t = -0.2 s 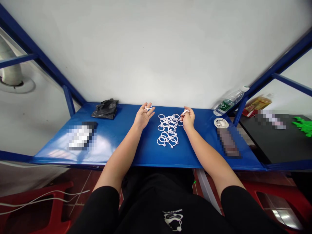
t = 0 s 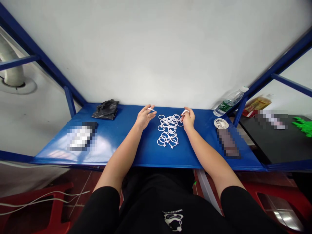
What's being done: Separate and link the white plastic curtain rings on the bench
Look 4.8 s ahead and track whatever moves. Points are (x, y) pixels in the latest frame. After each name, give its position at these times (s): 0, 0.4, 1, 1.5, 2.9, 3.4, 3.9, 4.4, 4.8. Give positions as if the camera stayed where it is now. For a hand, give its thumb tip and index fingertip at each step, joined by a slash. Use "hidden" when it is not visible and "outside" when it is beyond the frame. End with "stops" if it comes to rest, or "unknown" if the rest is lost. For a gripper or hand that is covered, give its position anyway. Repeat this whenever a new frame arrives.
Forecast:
left hand: (151, 109)/(150, 105) (156, 114)/(152, 106) (152, 111)/(150, 106) (149, 111)/(145, 107) (146, 113)/(148, 108) (147, 111)/(148, 109) (150, 112)/(151, 111) (149, 114)/(151, 114) (150, 114)/(153, 116)
right hand: (185, 110)/(184, 108) (182, 110)/(182, 108) (182, 110)/(180, 108) (183, 112)/(179, 109) (181, 113)/(180, 112) (181, 114)/(179, 112) stops

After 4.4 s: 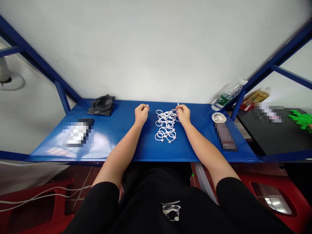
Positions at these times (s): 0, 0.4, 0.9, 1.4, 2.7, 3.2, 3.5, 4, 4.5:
pile of white curtain rings: (166, 125) (166, 125) (166, 125) (166, 125) (166, 126) (165, 124) (164, 122) (165, 122) (164, 117)
left hand: (146, 109)/(149, 109) (147, 110)/(150, 111) (147, 109)/(151, 109) (147, 109)/(151, 110) (163, 119)/(164, 111) (167, 133)/(168, 115) (166, 132)/(166, 113) (165, 133)/(165, 113) (164, 126)/(162, 110)
right hand: (178, 109)/(176, 108) (177, 109)/(175, 108) (177, 110)/(174, 108) (177, 111)/(174, 109) (166, 126)/(164, 113) (170, 133)/(166, 112) (166, 126)/(164, 111) (167, 131)/(164, 111) (165, 123)/(164, 111)

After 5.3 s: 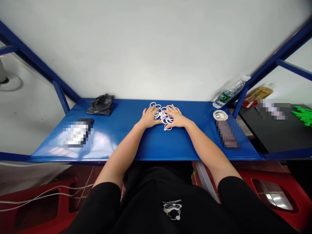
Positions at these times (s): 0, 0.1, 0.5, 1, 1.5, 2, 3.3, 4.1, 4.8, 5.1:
pile of white curtain rings: (164, 116) (164, 115) (164, 113) (163, 114) (164, 114) (164, 108) stops
left hand: (163, 122)/(159, 108) (163, 121)/(160, 108) (163, 121)/(161, 110) (164, 123)/(161, 109) (158, 116)/(156, 120) (163, 120)/(162, 118) (152, 109)/(152, 109) (151, 111)/(151, 110) (161, 113)/(161, 108) (163, 115)/(163, 114)
right hand: (165, 128)/(162, 110) (165, 127)/(163, 110) (165, 120)/(164, 108) (164, 127)/(163, 106) (168, 119)/(169, 120) (163, 120)/(162, 115) (170, 111)/(170, 113) (173, 111)/(172, 111) (165, 116)/(164, 115) (164, 117)/(163, 116)

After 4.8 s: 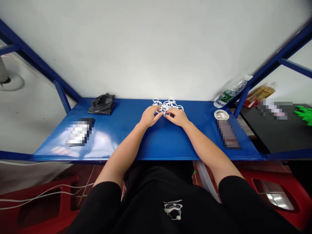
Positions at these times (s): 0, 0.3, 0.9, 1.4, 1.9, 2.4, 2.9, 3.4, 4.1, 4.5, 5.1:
white plastic curtain ring: (165, 113) (165, 114) (165, 114) (164, 116) (167, 118) (171, 123) stops
white plastic curtain ring: hidden hidden hidden hidden hidden hidden hidden (165, 114) (168, 112) (166, 123) (164, 126)
left hand: (162, 113)/(162, 107) (163, 115)/(164, 114) (163, 115)/(165, 115) (164, 114)/(164, 115) (157, 111)/(157, 109) (159, 114)/(160, 114) (164, 114)/(164, 116) (165, 113)/(165, 112) (155, 108)/(156, 107) (151, 110)/(150, 109) (154, 107)/(155, 107)
right hand: (165, 115)/(165, 114) (165, 116)/(163, 115) (165, 117)/(165, 118) (166, 115)/(163, 116) (167, 114)/(167, 116) (169, 112)/(169, 115) (168, 111)/(166, 108) (166, 113)/(165, 113) (172, 110)/(172, 112) (165, 120)/(168, 122) (165, 114)/(165, 113)

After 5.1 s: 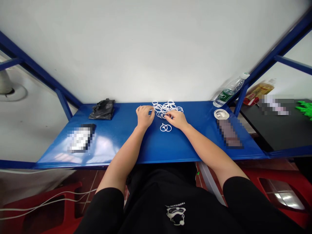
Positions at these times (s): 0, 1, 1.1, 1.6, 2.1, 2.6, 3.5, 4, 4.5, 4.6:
white plastic curtain ring: (165, 116) (165, 118) (165, 117) (166, 119) (164, 123) stops
left hand: (154, 110)/(154, 110) (164, 115)/(164, 114) (164, 114)/(164, 114) (152, 111)/(151, 109) (152, 113)/(151, 108) (157, 113)/(158, 107) (164, 116)/(163, 116) (162, 117)/(164, 117) (164, 120)/(167, 119) (165, 120)/(168, 120)
right hand: (165, 116)/(165, 116) (167, 115)/(164, 117) (166, 115)/(163, 115) (167, 119)/(163, 120) (164, 122)/(160, 124) (163, 118)/(162, 117) (168, 115)/(167, 118) (176, 121)/(172, 119) (174, 123)/(170, 121) (173, 123)/(171, 122)

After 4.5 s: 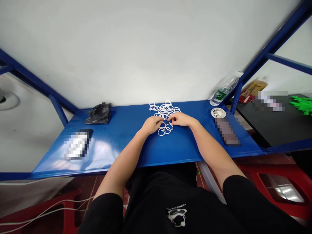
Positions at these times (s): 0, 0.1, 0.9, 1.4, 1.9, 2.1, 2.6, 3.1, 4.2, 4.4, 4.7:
white plastic curtain ring: (170, 127) (170, 128) (169, 134) stops
white plastic curtain ring: hidden hidden (172, 128) (166, 121) (172, 122) (169, 127) stops
left hand: (162, 121)/(165, 120) (163, 121)/(166, 121) (165, 126)/(167, 125) (165, 120)/(164, 119) (158, 117)/(158, 116) (157, 118)/(157, 115) (160, 118)/(160, 118) (160, 116)/(161, 115) (164, 117)/(161, 111) (163, 117)/(162, 112) (162, 117)/(163, 114)
right hand: (172, 124)/(168, 122) (171, 123)/(169, 123) (168, 126)/(171, 126) (164, 118)/(164, 119) (168, 120)/(169, 121) (164, 121)/(168, 124) (166, 118)/(165, 115) (166, 115)/(165, 113) (164, 117)/(161, 116) stops

